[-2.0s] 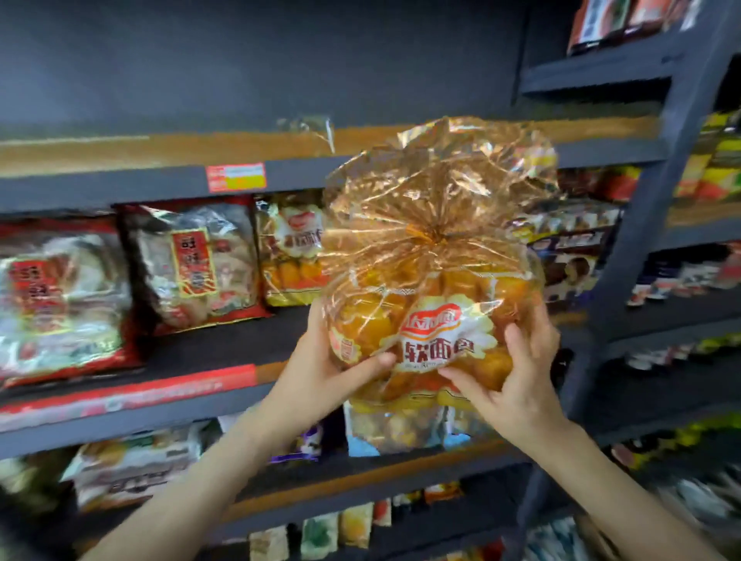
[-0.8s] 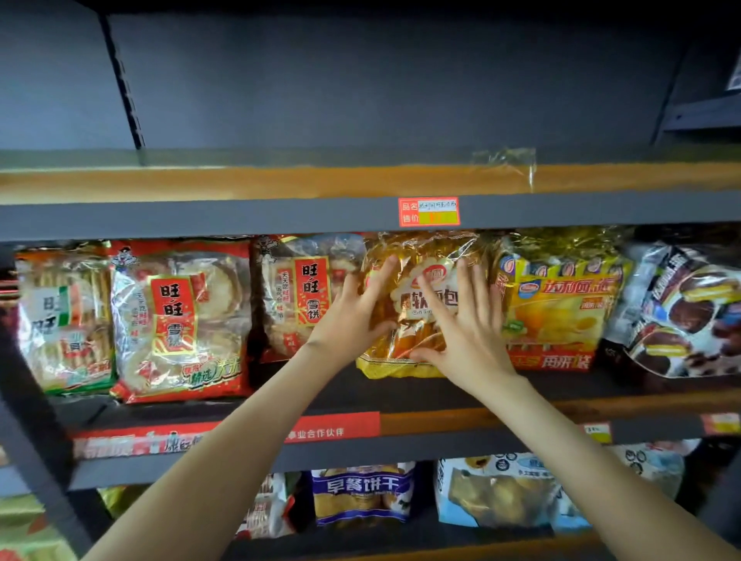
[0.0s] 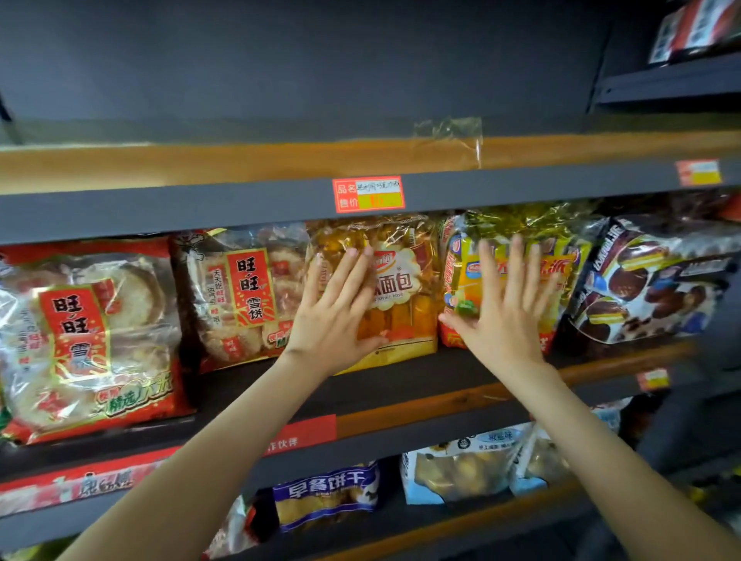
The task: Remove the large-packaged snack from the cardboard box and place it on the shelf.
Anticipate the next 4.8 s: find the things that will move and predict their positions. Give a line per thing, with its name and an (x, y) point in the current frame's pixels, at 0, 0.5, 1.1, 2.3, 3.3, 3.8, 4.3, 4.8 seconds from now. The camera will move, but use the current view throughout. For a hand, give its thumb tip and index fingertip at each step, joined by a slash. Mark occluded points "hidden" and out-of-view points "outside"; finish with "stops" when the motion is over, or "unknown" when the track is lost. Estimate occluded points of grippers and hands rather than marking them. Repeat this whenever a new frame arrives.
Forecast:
small yellow bag of pies: (509, 283) (502, 282) hidden hidden (445, 261) stops
small yellow bag of pies with gold tied top: hidden hidden outside outside outside (611, 306) (547, 307) (551, 311)
left hand: (383, 337)/(366, 272) (416, 332)/(409, 271) outside outside outside (529, 379)/(496, 298) (500, 362)/(446, 286) (504, 355)/(531, 295)
right hand: (438, 314)/(490, 237) (478, 326)/(530, 244) outside outside outside (591, 352)/(702, 295) (557, 336)/(606, 271) (558, 338)/(608, 268)

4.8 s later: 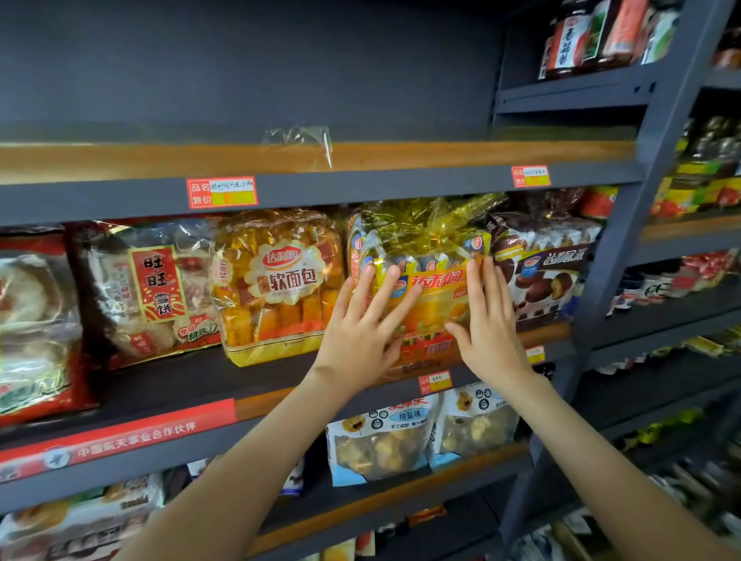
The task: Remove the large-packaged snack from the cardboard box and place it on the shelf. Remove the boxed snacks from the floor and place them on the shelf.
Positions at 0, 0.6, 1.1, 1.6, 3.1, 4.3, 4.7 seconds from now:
small yellow bag of pies with gold tied top: (426, 296) (419, 274) stops
left hand: (396, 338)/(411, 282) (358, 446)/(359, 410) outside unknown
right hand: (445, 321)/(473, 258) (367, 431)/(364, 400) outside unknown

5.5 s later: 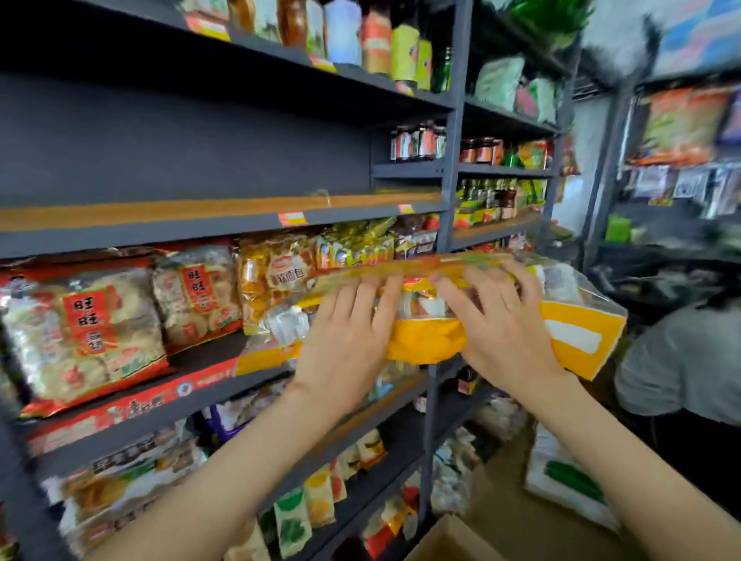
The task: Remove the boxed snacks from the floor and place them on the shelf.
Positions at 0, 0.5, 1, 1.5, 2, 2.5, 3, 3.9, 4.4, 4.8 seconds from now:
large yellow pie pack with red base: (428, 310) (439, 161) (378, 148) (342, 161) (324, 164) (325, 163) (335, 161) (324, 152) stops
left hand: (366, 338)/(380, 271) (413, 153)/(445, 143) (352, 145)/(380, 128) (328, 141)/(346, 122) (301, 178)/(321, 129) (282, 179)/(316, 160) (316, 175)/(335, 151) (205, 174)/(182, 124) unknown
right hand: (472, 299)/(442, 268) (479, 165)/(469, 135) (407, 151)/(387, 122) (366, 158)/(357, 126) (343, 171)/(327, 137) (356, 161)/(332, 138) (362, 158)/(341, 127) (246, 163)/(224, 141) unknown

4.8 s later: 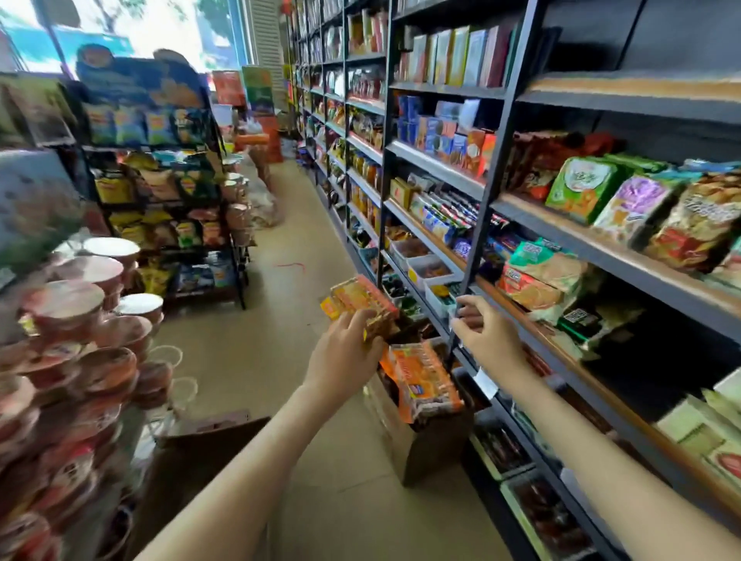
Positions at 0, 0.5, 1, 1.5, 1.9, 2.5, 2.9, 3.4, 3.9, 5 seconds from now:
large orange pie pack: (419, 379) (419, 379) (416, 374) (416, 347) (467, 351) outside hidden hidden hidden hidden
left hand: (381, 335)/(372, 313) (377, 320)/(372, 313) (376, 375)/(376, 365) (403, 340)/(417, 337) (452, 350)/(463, 336) (731, 460)/outside outside unknown
right hand: (451, 317)/(452, 301) (422, 314)/(424, 308) (389, 382)/(401, 376) (424, 353)/(422, 352) (469, 333)/(465, 332) outside unknown

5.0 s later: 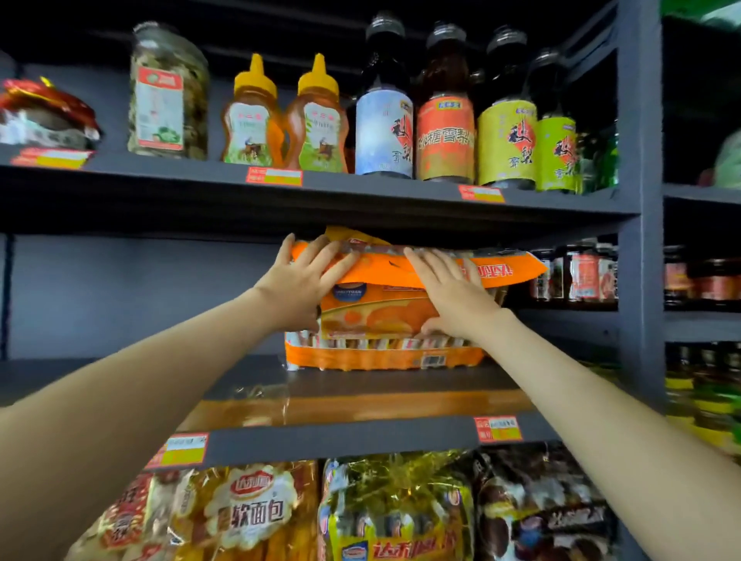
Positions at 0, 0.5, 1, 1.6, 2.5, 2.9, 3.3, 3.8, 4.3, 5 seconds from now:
large orange pie pack: (394, 307) (404, 305) (413, 304) (419, 276) stops

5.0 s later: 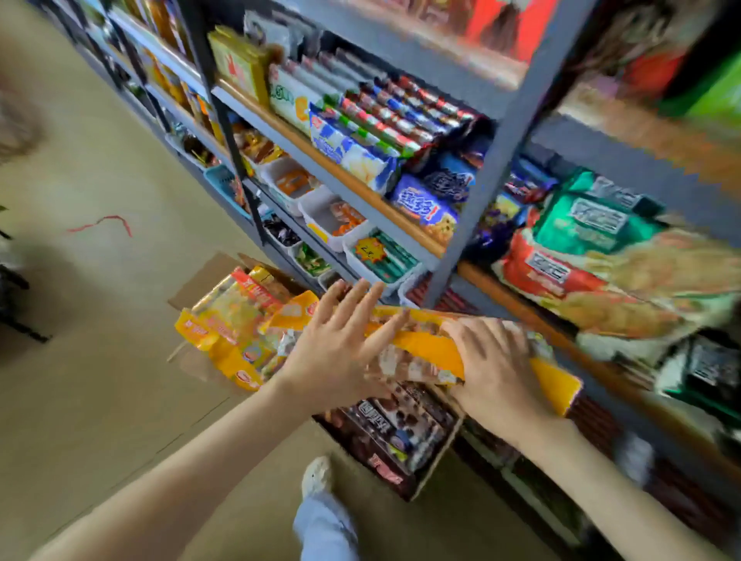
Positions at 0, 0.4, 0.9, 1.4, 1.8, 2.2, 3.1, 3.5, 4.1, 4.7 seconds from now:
large yellow pie pack with red base: (423, 347) outside hidden hidden hidden hidden hidden hidden hidden hidden
left hand: (392, 386)/(396, 306) outside unknown
right hand: (442, 380)/(447, 324) outside unknown

